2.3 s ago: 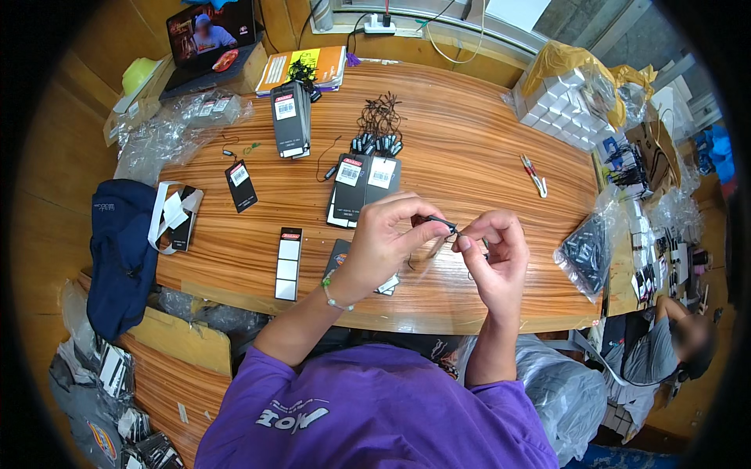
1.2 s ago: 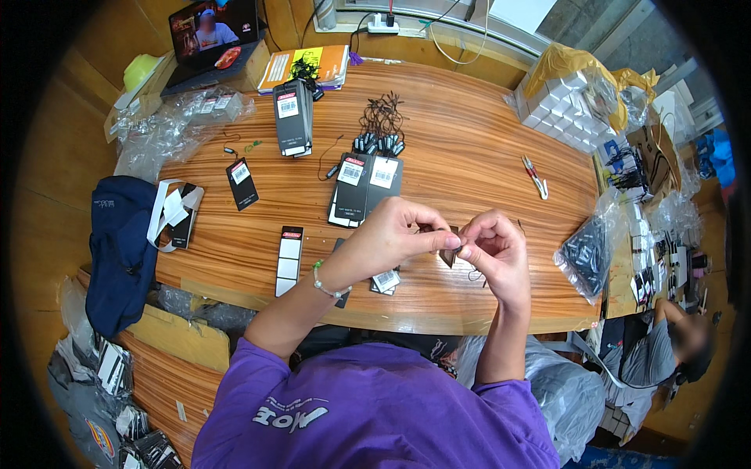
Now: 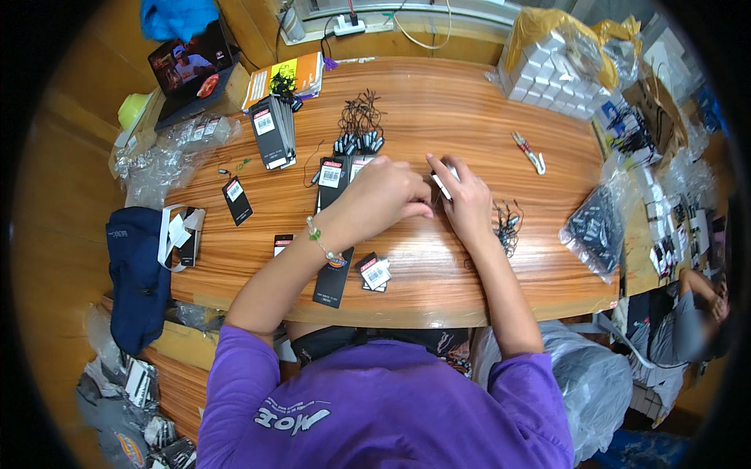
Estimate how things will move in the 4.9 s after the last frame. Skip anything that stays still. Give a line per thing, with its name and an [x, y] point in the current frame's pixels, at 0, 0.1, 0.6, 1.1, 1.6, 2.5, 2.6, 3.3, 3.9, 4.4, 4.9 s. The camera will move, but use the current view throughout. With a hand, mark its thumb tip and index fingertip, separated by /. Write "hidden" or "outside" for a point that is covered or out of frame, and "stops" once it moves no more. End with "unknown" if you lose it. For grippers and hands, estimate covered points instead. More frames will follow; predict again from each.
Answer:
black and white hang tag set with cord: [444, 185] [436, 176] [416, 188] [419, 184] [419, 183] [435, 185] [433, 185] [346, 185] [362, 191] stops
narrow tag with white panels: [283, 244] [283, 244] [283, 244] [283, 244] [283, 244] [283, 244] [283, 244] [283, 244] [283, 244] [239, 272] [235, 275]
left hand: [428, 216]/[420, 204] [416, 234]/[408, 223] [408, 237]/[400, 232] [408, 239]/[403, 236] [409, 238]/[406, 234] [425, 179]/[413, 146] [432, 197]/[414, 152] [343, 159]/[348, 142] [358, 167]/[357, 145] [238, 266]/[222, 244] [238, 270]/[222, 252]
right hand: [443, 187]/[434, 159] [431, 194]/[417, 175] [417, 201]/[412, 183] [421, 198]/[417, 176] [420, 198]/[417, 175] [449, 158]/[427, 168] [448, 153]/[425, 163] [394, 48]/[369, 54] [351, 62]/[341, 75] [366, 85]/[370, 92] [394, 221]/[392, 212]

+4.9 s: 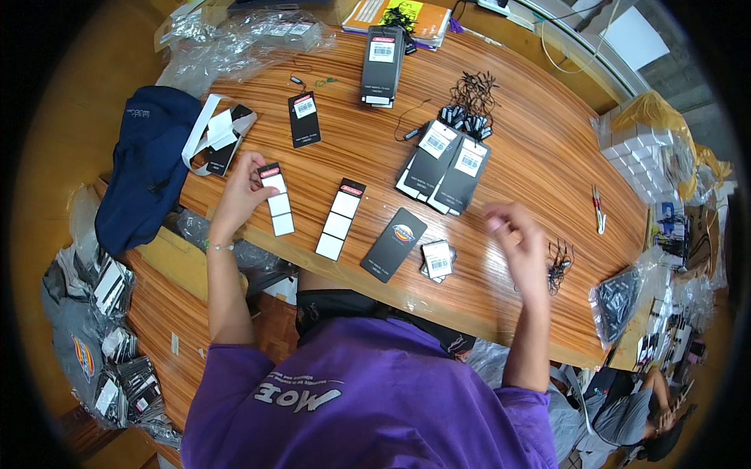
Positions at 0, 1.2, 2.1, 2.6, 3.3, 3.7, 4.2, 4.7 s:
narrow tag with white panels: [277, 199] [369, 222] stops
black Dickies logo tag: [393, 244] [396, 246] [427, 257] [521, 282] [502, 295] [507, 286] [511, 240] [519, 238]
small barcode tag: [437, 258] [442, 263] [428, 249] [521, 282] [503, 297] [510, 288] [516, 236] hidden
black cord with plastic seal: hidden hidden [553, 266] [552, 269] [566, 275] [572, 269] [508, 263] [509, 263]
left hand: [278, 193]/[267, 166] [398, 247]/[406, 208] [417, 244]/[423, 218] [524, 279]/[531, 271] [505, 292]/[514, 289] [512, 282]/[522, 274] [514, 232]/[518, 221] [514, 241]/[515, 232]
right hand: [489, 224]/[489, 212] [445, 256]/[449, 250] [558, 259]/[560, 260] [558, 258]/[567, 245] [590, 288]/[603, 261] [612, 277]/[611, 267] [534, 248]/[545, 241] [526, 247]/[542, 237]

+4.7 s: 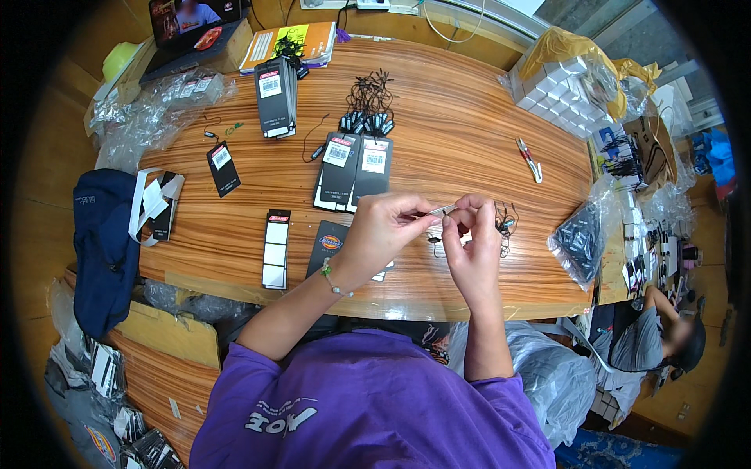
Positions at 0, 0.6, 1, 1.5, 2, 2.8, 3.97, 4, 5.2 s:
narrow tag with white panels: [276, 249] [276, 249] [276, 249] [276, 249] [276, 249] [427, 213] hidden hidden [485, 255]
black Dickies logo tag: [437, 213] [447, 218] [425, 190] [434, 193] [458, 233] [456, 237] [443, 245] [443, 246] [462, 253]
small barcode tag: hidden hidden hidden hidden [472, 227] [468, 231] [450, 235] [451, 235] hidden
black cord with plastic seal: [437, 240] [440, 245] [447, 242] [472, 226] [454, 235] [422, 251] hidden hidden [508, 225]
left hand: [433, 218]/[432, 210] [437, 237]/[434, 230] [435, 228]/[444, 217] [444, 243]/[457, 235] [317, 214]/[317, 189] [418, 205]/[416, 186] [457, 222]/[464, 216] [457, 221]/[464, 216] [472, 229]/[477, 227]
right hand: [450, 220]/[461, 205] [450, 223]/[468, 211] [458, 224]/[456, 202] [491, 211]/[487, 208] [507, 211]/[514, 192] [476, 220]/[479, 221] [477, 223]/[477, 217] [478, 224]/[477, 219] [561, 205]/[551, 200]

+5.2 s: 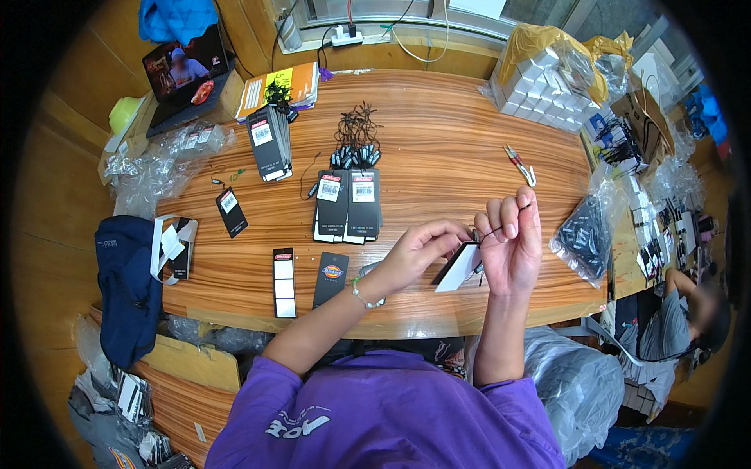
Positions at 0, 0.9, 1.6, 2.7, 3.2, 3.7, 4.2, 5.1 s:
black Dickies logo tag: [447, 269] [441, 243] [439, 245] [424, 266] [431, 253] [410, 269] [330, 205] [328, 203]
small barcode tag: hidden hidden hidden hidden [433, 238] [412, 252] [330, 186] [329, 189]
black cord with plastic seal: [485, 234] [449, 220] [446, 226] [451, 238] [480, 196] [448, 199] [347, 141] hidden
black cord with plastic seal: [313, 189] [313, 189] [313, 189] [313, 189] [313, 189] [313, 189] [314, 180] [315, 163]
left hand: [459, 244]/[464, 241] [437, 211]/[439, 204] [439, 214]/[437, 217] [448, 224]/[444, 228] [444, 239]/[442, 208] [423, 247]/[434, 222] [334, 190]/[334, 168] [315, 161]/[309, 162]
right hand: [536, 205]/[525, 202] [465, 226]/[473, 214] [454, 231]/[460, 226] [456, 245]/[456, 232] [483, 202]/[464, 207] [476, 146]/[465, 151] [373, 52]/[365, 55] [381, 142]/[377, 142]

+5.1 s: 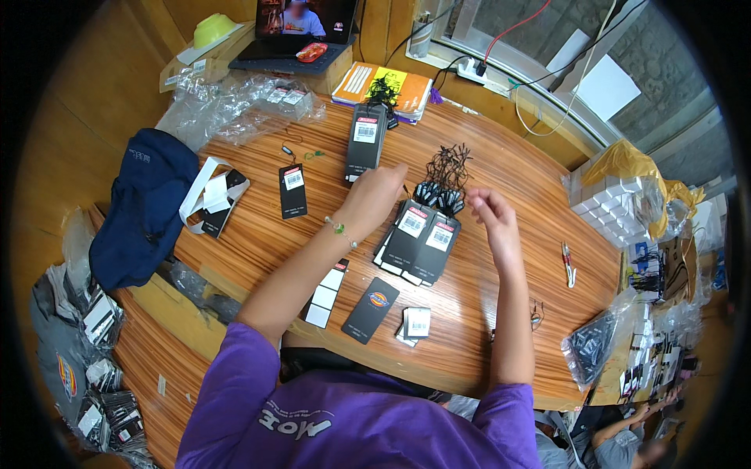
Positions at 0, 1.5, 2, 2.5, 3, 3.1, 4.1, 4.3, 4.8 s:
black Dickies logo tag: [371, 310] [371, 310] [371, 310] [371, 310] [371, 310] [371, 310] [373, 319] [374, 323] [395, 332]
small barcode tag: [417, 322] [417, 322] [417, 322] [417, 322] [417, 322] [417, 322] [421, 321] [415, 330] [392, 321]
left hand: [402, 183]/[396, 181] [392, 185]/[402, 173] [419, 147]/[426, 134] [415, 167]/[422, 151] [424, 158]/[437, 153] [426, 155]/[435, 151] [376, 312]/[388, 284] [377, 311]/[384, 294] [385, 311]/[390, 297]
right hand: [475, 199]/[469, 195] [435, 314]/[434, 307] [461, 324]/[460, 317] [447, 322]/[447, 315] [451, 324]/[451, 317] [453, 324]/[453, 317] [424, 320]/[427, 311] [421, 326]/[422, 316] [530, 307]/[530, 304]

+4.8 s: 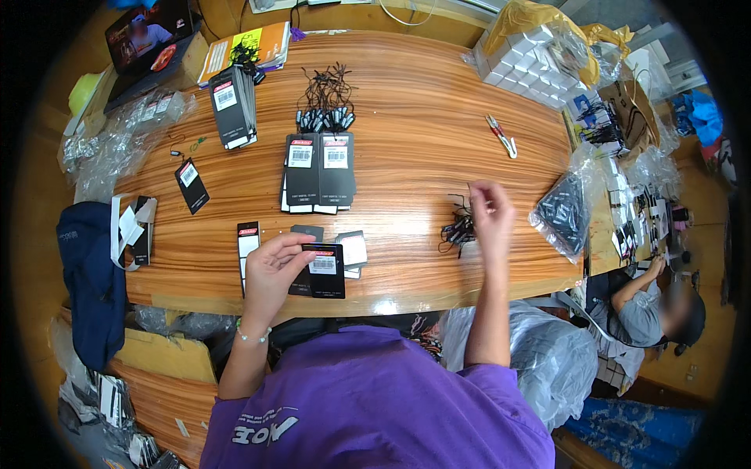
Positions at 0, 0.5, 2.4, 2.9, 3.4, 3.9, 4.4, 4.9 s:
black Dickies logo tag: [325, 271] [340, 272] [354, 228] [353, 225] [367, 216] [359, 229] [350, 265] [403, 242]
small barcode tag: [323, 261] [339, 263] [353, 223] hidden hidden hidden [342, 265] hidden
black cord with plastic seal: hidden [488, 205] [380, 230] [381, 261] [376, 259] [376, 253] [362, 255] [441, 214]
left hand: [309, 254]/[309, 238] [327, 256]/[329, 241] [352, 221]/[350, 208] [356, 222]/[354, 210] [360, 232]/[359, 224] [358, 236]/[357, 222] [356, 258]/[356, 239] [252, 250]/[242, 215]
right hand: [472, 192]/[471, 188] [504, 201]/[506, 198] [382, 231]/[385, 233] [373, 220]/[377, 222] [374, 218]/[376, 223] [373, 234]/[375, 227] [455, 186]/[442, 191] [454, 212]/[455, 198]

